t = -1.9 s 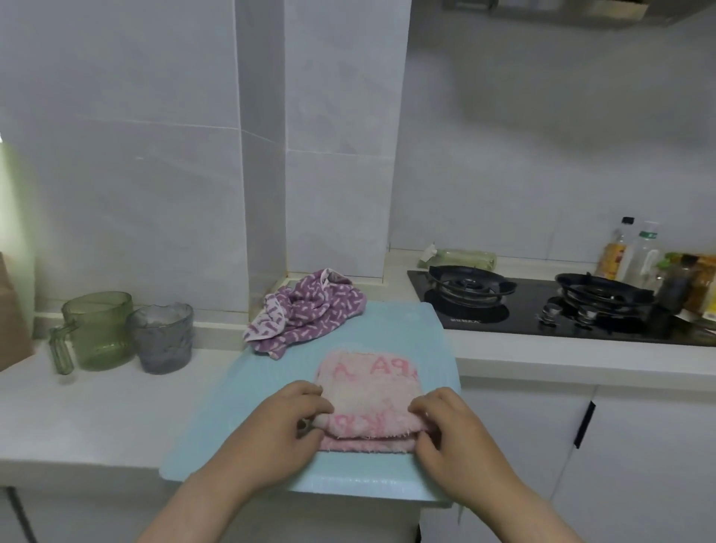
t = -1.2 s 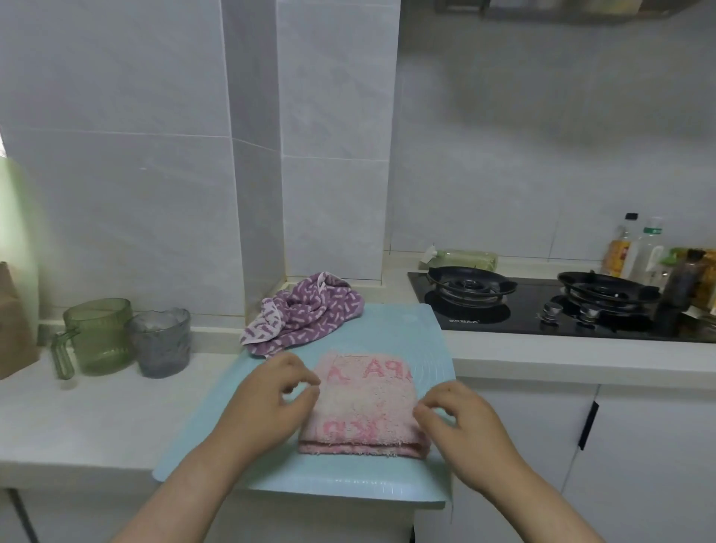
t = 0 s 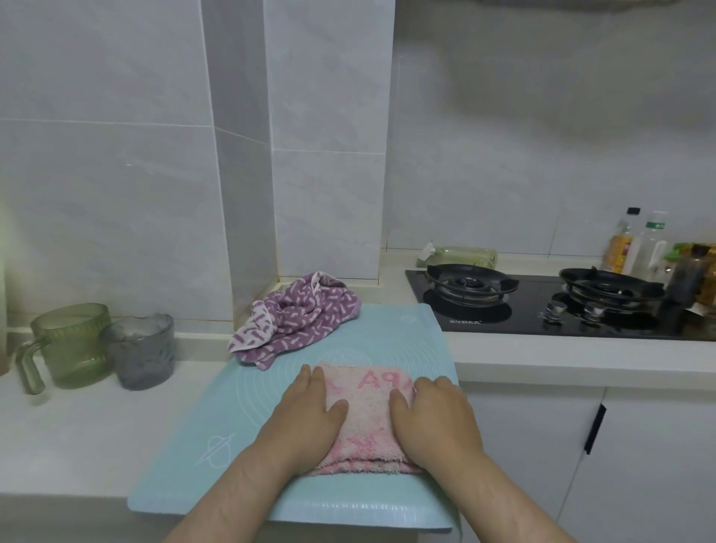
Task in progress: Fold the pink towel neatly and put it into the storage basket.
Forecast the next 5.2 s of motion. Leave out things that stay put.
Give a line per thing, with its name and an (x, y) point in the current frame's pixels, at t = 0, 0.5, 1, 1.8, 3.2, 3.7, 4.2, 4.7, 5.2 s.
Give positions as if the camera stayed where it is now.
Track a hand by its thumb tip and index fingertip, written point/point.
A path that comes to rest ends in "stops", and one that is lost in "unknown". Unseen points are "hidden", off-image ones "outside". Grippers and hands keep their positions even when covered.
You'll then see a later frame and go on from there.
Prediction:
pink towel: (364, 418) (359, 414) (352, 375) (324, 373) (329, 369) (330, 368) (334, 372) (335, 374) (336, 377)
left hand: (341, 396)/(317, 365) (322, 401)/(308, 399) (326, 358)/(333, 340) (299, 376)/(305, 351) (298, 370)/(287, 325) (300, 341)/(297, 334) (291, 337)/(293, 362) (284, 339)/(289, 363) (279, 348)/(289, 368)
right hand: (397, 388)/(411, 398) (404, 404)/(401, 392) (374, 321)/(351, 303) (356, 366)/(352, 360) (361, 365)/(368, 329) (362, 343)/(366, 339) (380, 337)/(381, 368) (382, 337)/(385, 368) (379, 344)/(376, 369)

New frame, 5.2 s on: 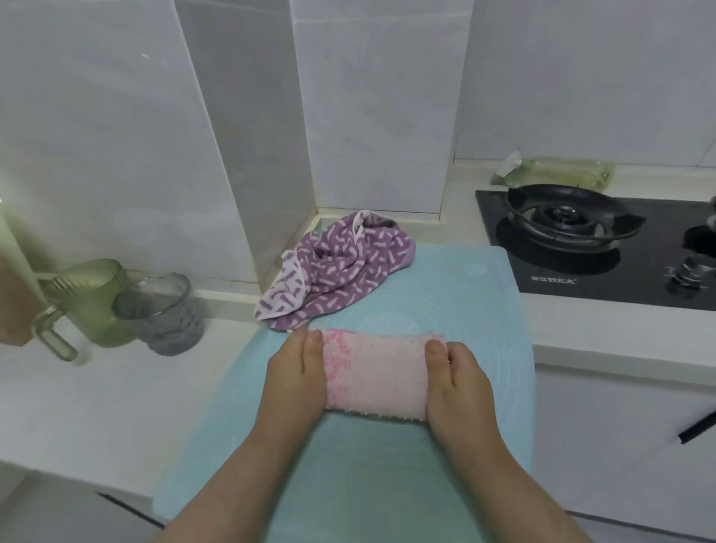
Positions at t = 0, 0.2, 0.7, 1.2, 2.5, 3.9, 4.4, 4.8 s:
pink towel: (376, 375) (377, 366) (459, 175) outside hidden outside outside outside
left hand: (308, 329)/(321, 351) (318, 328)/(323, 351) (409, 169)/(405, 185) outside unknown
right hand: (434, 338)/(428, 369) (415, 343)/(415, 353) (520, 197)/(514, 197) outside unknown

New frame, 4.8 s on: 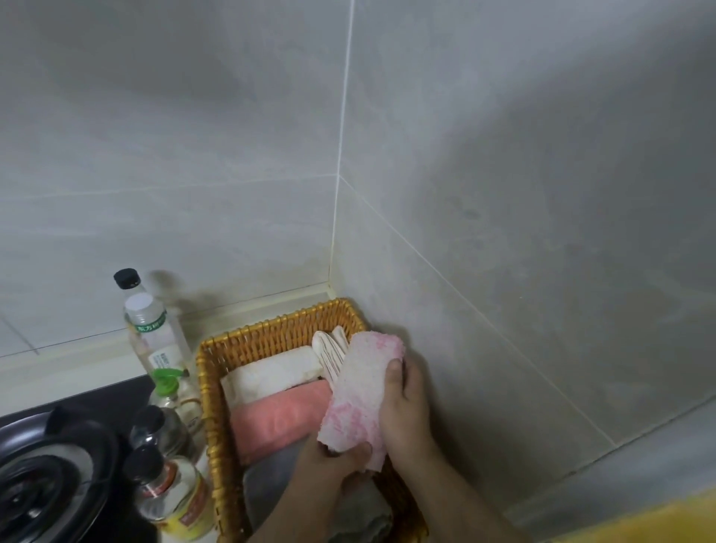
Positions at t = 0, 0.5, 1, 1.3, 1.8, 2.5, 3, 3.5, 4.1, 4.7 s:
pink towel: (359, 397) (377, 431) (372, 457) (372, 462) (370, 455) (372, 439) (369, 438) (374, 454) (387, 471) (387, 471)
left hand: (376, 453)/(360, 421) (347, 498)/(322, 432) (357, 537)/(325, 447) (358, 539)/(325, 449) (358, 539)/(327, 449) (355, 535)/(326, 450) (338, 505)/(318, 449) (333, 521)/(319, 453) (282, 410)/(277, 379) outside
right hand: (393, 356)/(392, 346) (377, 390)/(378, 361) (365, 441)/(359, 408) (365, 431)/(359, 413) (348, 463)/(352, 405) (381, 469)/(364, 415) (378, 459)/(357, 411) (367, 434)/(364, 464) (394, 388)/(381, 384) (414, 456)/(401, 465)

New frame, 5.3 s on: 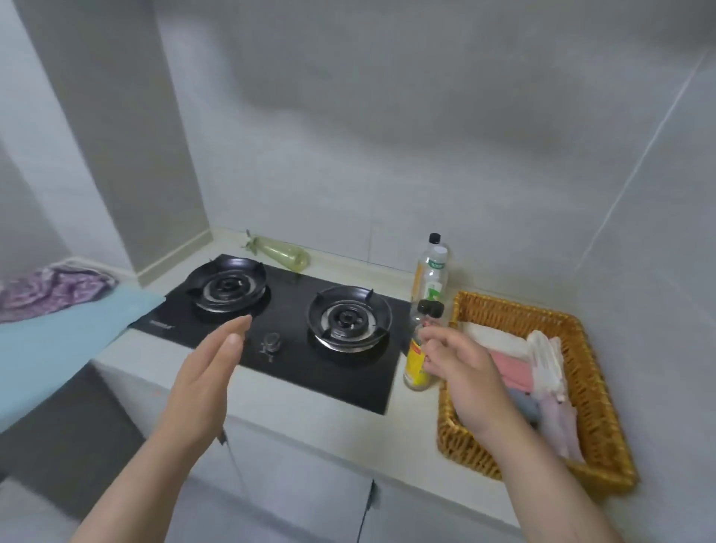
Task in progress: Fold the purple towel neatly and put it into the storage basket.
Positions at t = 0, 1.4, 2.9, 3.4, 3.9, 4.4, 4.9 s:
purple patterned towel: (50, 291) (50, 291) (43, 298) (50, 299) (24, 304) outside outside
left hand: (233, 336)/(250, 313) outside outside outside outside outside outside
right hand: (426, 340)/(416, 328) outside (40, 273)/(34, 262) (39, 290)/(41, 286) (19, 319)/(18, 320) outside outside

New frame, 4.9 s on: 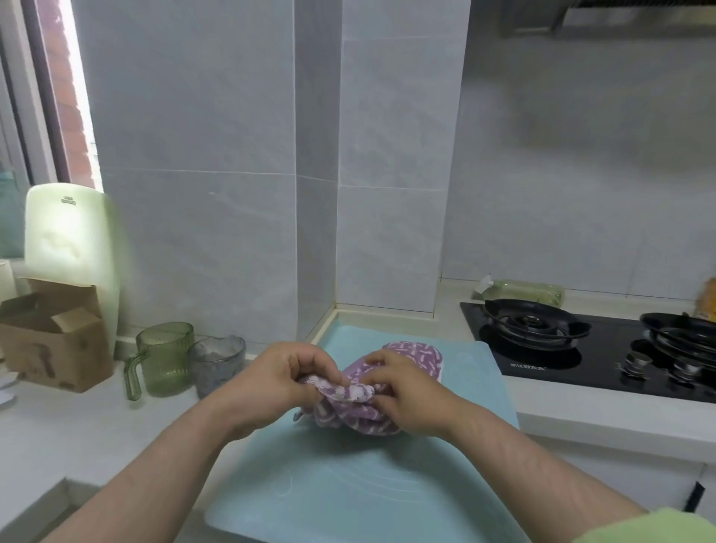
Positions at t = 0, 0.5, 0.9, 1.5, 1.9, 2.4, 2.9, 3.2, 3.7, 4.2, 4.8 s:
purple patterned towel: (367, 394) (361, 381) (395, 352) (388, 325) (393, 343) (391, 417) (374, 424) (373, 427) (397, 437) (385, 424) (393, 421)
left hand: (315, 400)/(342, 389) (304, 354)/(301, 360) (334, 299)/(321, 303) (320, 207)/(302, 234) (329, 188)/(332, 214) (352, 314)/(348, 315) (265, 405)/(268, 417) (276, 424)/(274, 426) (274, 489)/(298, 453) (314, 348)/(308, 361) (365, 397)/(371, 398)
right hand: (371, 395)/(352, 382) (398, 333)/(393, 333) (455, 248)/(460, 243) (504, 228)/(508, 224) (499, 231)/(511, 240) (452, 349)/(455, 341) (445, 414)/(451, 421) (437, 410)/(454, 424) (453, 378)/(451, 396) (431, 405)/(425, 417) (440, 412)/(429, 389)

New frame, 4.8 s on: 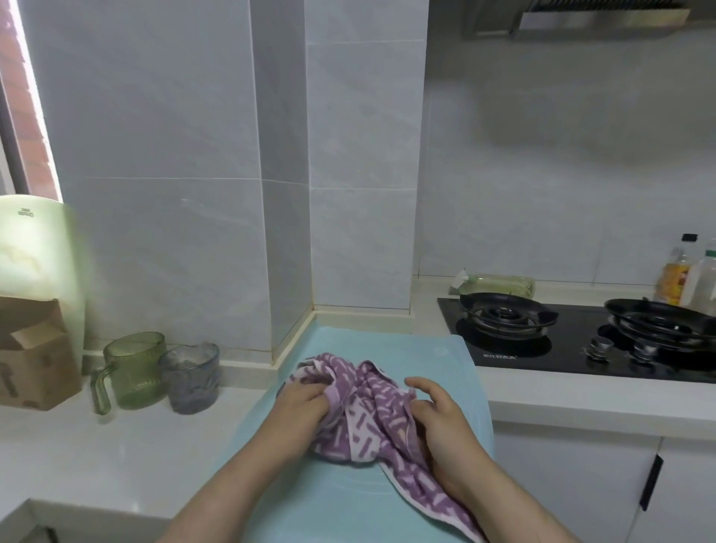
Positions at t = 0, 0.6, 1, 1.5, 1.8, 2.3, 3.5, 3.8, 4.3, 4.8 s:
purple patterned towel: (365, 416) (363, 425) (360, 443) (368, 452) (368, 458) (369, 458) (413, 333) (406, 322) (351, 327) (372, 389)
left hand: (335, 394)/(343, 395) (268, 306)/(292, 318) (305, 351)/(315, 322) (339, 381)/(348, 363) (349, 392)/(362, 372) (350, 398)/(367, 380) (332, 348)/(315, 362) (294, 316)/(305, 322) (209, 193)/(206, 184) (243, 243)/(243, 245)
right hand: (411, 404)/(399, 383) (412, 381)/(404, 381) (389, 408)/(380, 410) (373, 364)/(370, 364) (360, 367)/(361, 373) (363, 373)/(363, 373) (459, 132)/(450, 141) (484, 139)/(474, 144) (514, 178)/(503, 178) (514, 254)/(507, 258)

